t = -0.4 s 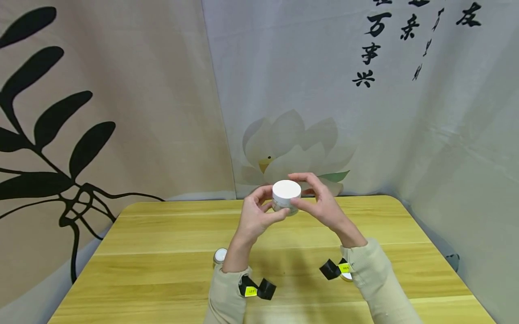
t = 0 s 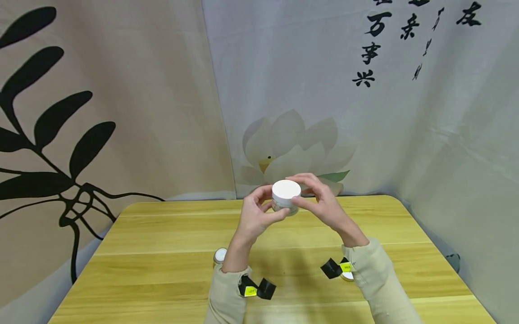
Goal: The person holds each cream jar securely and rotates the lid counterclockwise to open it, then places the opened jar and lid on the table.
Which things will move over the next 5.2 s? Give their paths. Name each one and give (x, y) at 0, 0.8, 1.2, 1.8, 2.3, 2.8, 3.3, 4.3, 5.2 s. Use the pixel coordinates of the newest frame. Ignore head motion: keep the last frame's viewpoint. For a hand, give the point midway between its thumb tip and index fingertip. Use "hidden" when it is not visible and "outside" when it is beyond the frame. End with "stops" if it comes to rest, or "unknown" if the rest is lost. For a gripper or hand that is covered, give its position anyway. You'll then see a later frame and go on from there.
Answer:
white round jar lid: (286, 192) (286, 191) (285, 191) (284, 191) (286, 191) (286, 191) (287, 191) (300, 182) (318, 206)
left hand: (279, 200) (279, 200) (278, 200) (277, 201) (278, 200) (278, 201) (279, 200) (276, 201) (270, 207)
right hand: (284, 190) (284, 187) (283, 190) (282, 191) (283, 192) (282, 191) (283, 189) (296, 184) (312, 205)

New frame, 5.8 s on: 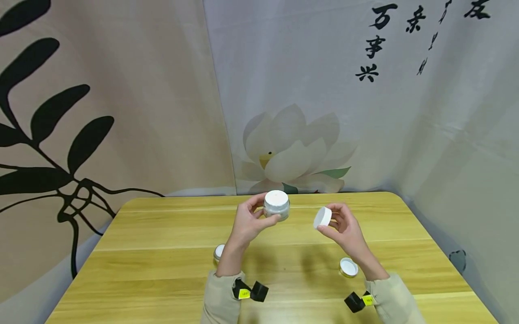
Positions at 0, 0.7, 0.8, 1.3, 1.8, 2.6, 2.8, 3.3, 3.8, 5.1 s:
frosted glass cream jar: (277, 205) (277, 207) (277, 207) (277, 207) (278, 207) (277, 208) (277, 208) (273, 210) (264, 221) (257, 253)
white round jar lid: (323, 219) (322, 230) (321, 233) (320, 244) (320, 251) (318, 259) stops
left hand: (271, 206) (272, 208) (272, 207) (272, 208) (272, 207) (272, 208) (272, 209) (268, 211) (259, 222) (251, 256)
right hand: (318, 218) (314, 227) (313, 229) (310, 243) (309, 250) (306, 258) stops

